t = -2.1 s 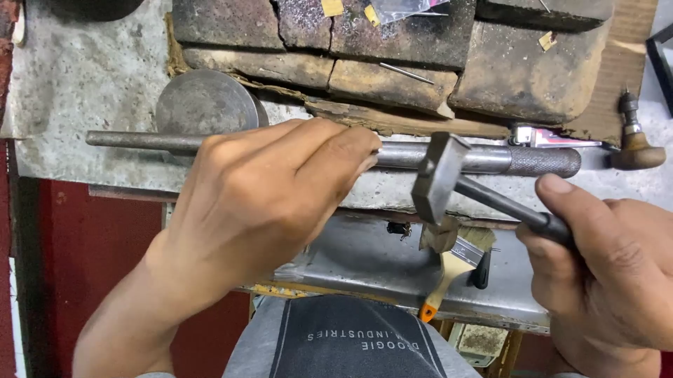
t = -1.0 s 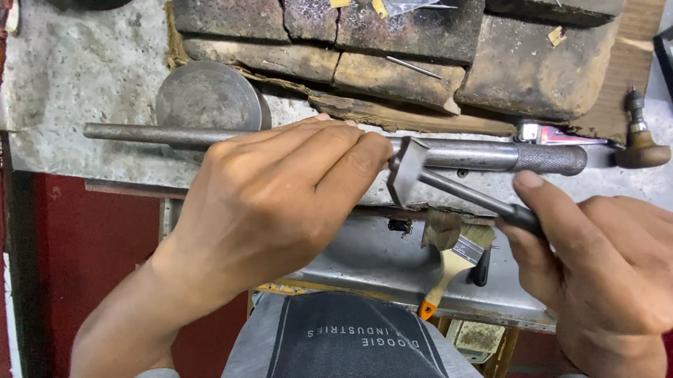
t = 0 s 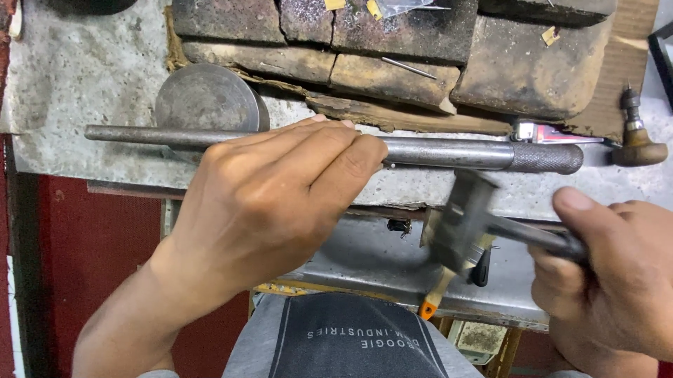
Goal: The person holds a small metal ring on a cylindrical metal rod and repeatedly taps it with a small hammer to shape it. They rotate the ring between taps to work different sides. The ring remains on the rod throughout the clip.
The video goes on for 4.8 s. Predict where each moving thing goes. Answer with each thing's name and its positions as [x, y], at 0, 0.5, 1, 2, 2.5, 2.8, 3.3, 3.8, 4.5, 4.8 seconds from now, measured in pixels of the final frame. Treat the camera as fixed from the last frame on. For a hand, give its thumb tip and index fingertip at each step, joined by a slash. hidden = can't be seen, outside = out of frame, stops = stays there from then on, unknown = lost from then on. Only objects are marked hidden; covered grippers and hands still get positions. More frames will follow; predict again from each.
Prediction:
small steel hammer with black handle: [515, 230] [510, 207] [511, 213] [572, 120] [573, 130] [463, 176] [462, 172] [462, 169] [459, 157] [466, 152]
gold ring with green stones: hidden hidden hidden [365, 123] [364, 118] [364, 119] [361, 125] [364, 128] [358, 128] [354, 144]
tapered steel rod (ring mandrel): [395, 150] [395, 150] [396, 150] [383, 146] [383, 145] [382, 145] [377, 145] stops
small thin metal punch: [391, 165] [386, 157] [389, 154] hidden hidden hidden hidden hidden hidden [347, 119]
left hand: [338, 129]/[356, 164] [340, 126]/[360, 151] [338, 125]/[356, 152] [359, 146]/[365, 137] [357, 145]/[364, 133] [339, 166]/[355, 147] [354, 182]/[359, 175] [358, 182]/[364, 172] [353, 157]/[360, 144] [348, 126]/[349, 124]
right hand: [548, 257]/[574, 185] [550, 240]/[575, 183] [548, 244]/[578, 185] [578, 153]/[584, 121] [583, 157]/[575, 139] [500, 176]/[523, 136] [493, 177]/[520, 137] [491, 179]/[519, 139] [490, 178]/[514, 135] [486, 178]/[512, 140]

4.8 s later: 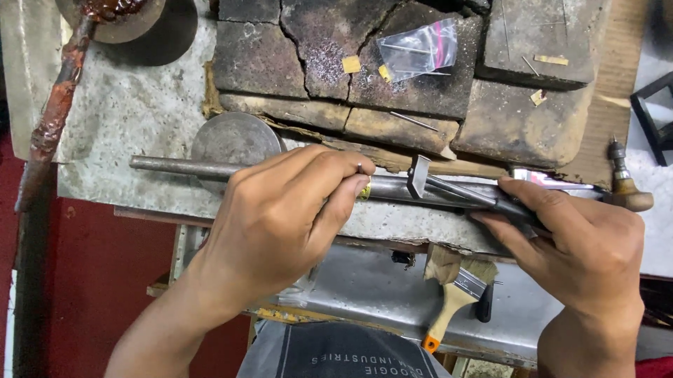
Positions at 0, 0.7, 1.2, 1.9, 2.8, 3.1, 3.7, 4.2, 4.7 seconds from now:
small steel hammer with black handle: [465, 193] [472, 199] [472, 210] [470, 215] [512, 186] [527, 190] [480, 167] [474, 165] [470, 162]
gold ring with green stones: [365, 189] hidden hidden hidden [368, 176] [375, 182] [387, 180] hidden hidden
tapered steel rod (ring mandrel): [383, 188] [393, 188] [388, 185] [427, 187] [387, 183] [384, 188] [400, 186] stops
small thin metal punch: [360, 168] [371, 175] [374, 178] hidden hidden hidden hidden [382, 187] [387, 182]
left hand: [360, 174]/[361, 172] [364, 180]/[369, 173] [358, 178]/[368, 172] [347, 173]/[369, 180] [355, 208]/[367, 200] [364, 207]/[373, 204] [383, 202]/[379, 185] [389, 188]/[386, 177] [389, 184]/[388, 175]
right hand: [483, 218]/[507, 184] [487, 220]/[518, 189] [511, 240]/[517, 192] [526, 261]/[535, 186] [546, 222]/[545, 175] [534, 214]/[523, 228] [510, 204]/[504, 175] [511, 203]/[501, 177] [508, 201]/[496, 176]

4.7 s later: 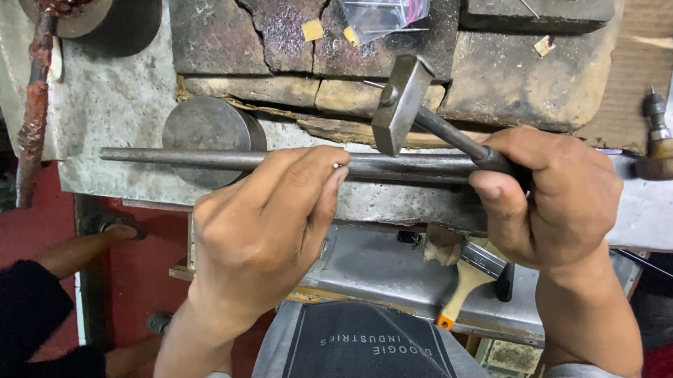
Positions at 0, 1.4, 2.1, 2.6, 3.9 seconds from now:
small steel hammer with black handle: [450, 133] [448, 220] [430, 209] [423, 214] [425, 211]
tapered steel rod (ring mandrel): [361, 167] [366, 165] [400, 171] [389, 172] [390, 173]
small thin metal punch: [336, 165] [352, 176] [337, 170] stops
right hand: [490, 178]/[485, 148] [526, 245]/[532, 185] [508, 241]/[495, 190] [505, 246]/[486, 189] [502, 248]/[486, 186]

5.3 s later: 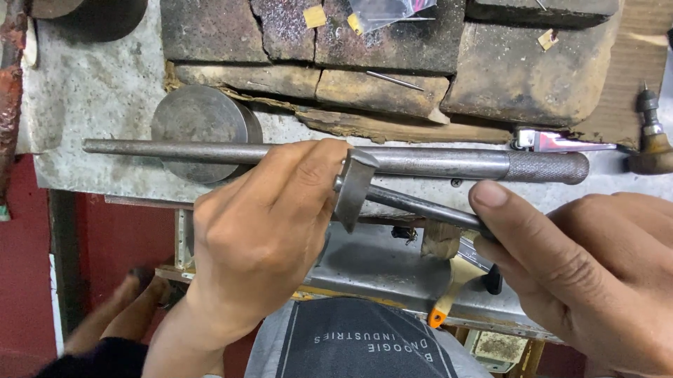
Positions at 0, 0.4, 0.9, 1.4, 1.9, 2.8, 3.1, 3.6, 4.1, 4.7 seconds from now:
small steel hammer with black handle: [421, 206] [418, 194] [534, 268] [370, 266] [348, 252] [365, 256] [337, 248] [339, 240] [320, 244] [354, 253]
gold ring with green stones: hidden hidden [340, 163] [324, 153] [327, 148] [329, 148] [324, 143] [320, 145] [312, 143] [330, 148]
tapered steel rod (ring mandrel): [387, 161] [383, 161] [358, 160] [345, 157] [337, 145] [340, 142] [338, 143] [328, 140] [320, 145] [341, 146]
left hand: [310, 161]/[340, 146] [327, 162]/[336, 147] [323, 168]/[334, 151] [288, 199]/[313, 175] [297, 190]/[307, 181] [290, 186]/[306, 183] [276, 187]/[301, 178] [277, 185]/[297, 177] [272, 184]/[304, 173] [300, 183]/[316, 177]
right hand: [497, 238]/[485, 180] [487, 231]/[482, 176] [552, 270]/[547, 205] [370, 200]/[365, 178] [359, 198]/[343, 169] [359, 189]/[362, 167] [336, 182]/[336, 153] [345, 181]/[350, 159] [335, 177]/[331, 165] [357, 198]/[352, 169]

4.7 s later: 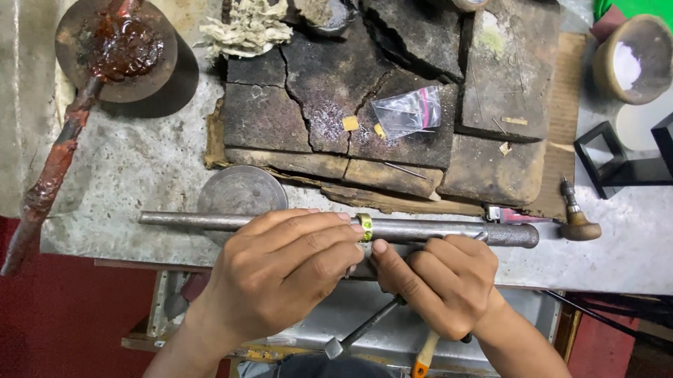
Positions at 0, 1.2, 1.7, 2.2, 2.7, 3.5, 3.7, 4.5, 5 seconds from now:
small steel hammer with black handle: [383, 312] [373, 309] [452, 254] outside [548, 278] [461, 272] [475, 273] [493, 284] [446, 268]
tapered steel rod (ring mandrel): [383, 229] [378, 229] [377, 232] [381, 239] [383, 239] [383, 231] [382, 231] [386, 244] [381, 244]
left hand: [352, 258]/[361, 252] [348, 253]/[354, 249] [350, 246]/[358, 244] [350, 250]/[356, 244] [357, 265]/[362, 253] [367, 239]/[374, 242] [363, 235]/[369, 241] [362, 234]/[366, 240] [361, 232]/[365, 233]
right hand: [381, 265]/[377, 241] [379, 259]/[372, 236] [448, 249]/[453, 238] outside [503, 259]/[499, 274] [453, 243]/[463, 229] [470, 262]/[492, 232] [533, 310]/[531, 261] [504, 304]/[506, 253]

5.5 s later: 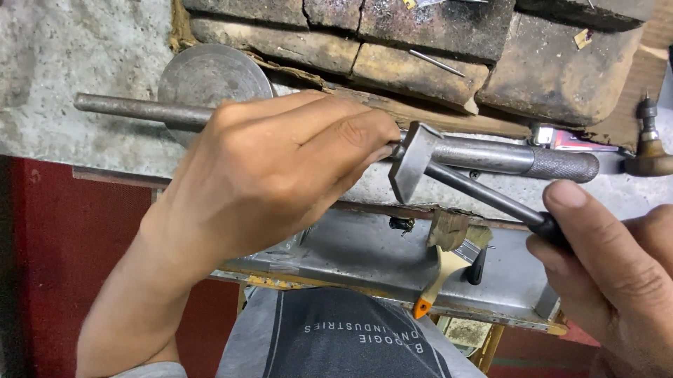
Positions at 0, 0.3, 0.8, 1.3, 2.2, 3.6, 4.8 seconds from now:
small steel hammer with black handle: [478, 190] [478, 187] [476, 191] [496, 218] [538, 249] [569, 172] [565, 192]
tapered steel rod (ring mandrel): [447, 150] [446, 151] [452, 149] [409, 147] [411, 149] [415, 150] [410, 143]
small thin metal punch: hidden hidden hidden [396, 137] hidden [397, 148] [412, 178]
left hand: [375, 128]/[381, 134] [370, 124]/[380, 137] [371, 121]/[383, 136] [368, 125]/[383, 131] [373, 131]/[385, 137] [387, 142]/[393, 139] [397, 163]/[407, 160]
right hand: [551, 243]/[573, 177] [544, 249]/[561, 184] [543, 251]/[562, 192] [545, 266]/[585, 202] [550, 271]/[576, 204] [533, 197]/[573, 177] [512, 175]/[594, 201]

